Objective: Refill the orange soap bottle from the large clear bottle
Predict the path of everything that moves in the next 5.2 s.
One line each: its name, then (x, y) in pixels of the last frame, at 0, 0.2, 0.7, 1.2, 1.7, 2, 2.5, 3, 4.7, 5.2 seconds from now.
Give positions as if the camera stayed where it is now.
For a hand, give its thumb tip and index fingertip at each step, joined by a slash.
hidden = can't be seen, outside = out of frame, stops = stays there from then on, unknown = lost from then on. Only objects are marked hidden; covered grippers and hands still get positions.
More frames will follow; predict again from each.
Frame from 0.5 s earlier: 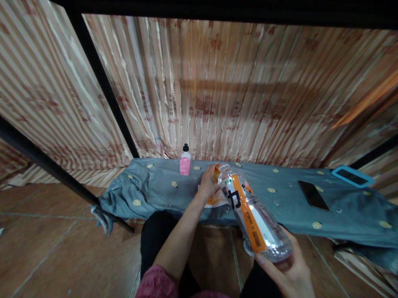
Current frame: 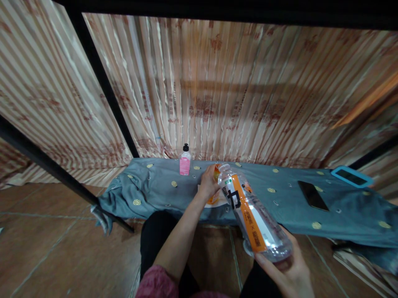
right hand: (256, 248)/(273, 227) (255, 249)/(272, 227) (255, 252)/(273, 228) (255, 251)/(273, 228) (255, 250)/(272, 227) (255, 252)/(273, 228) (261, 250)/(270, 228) (265, 246)/(270, 225) unknown

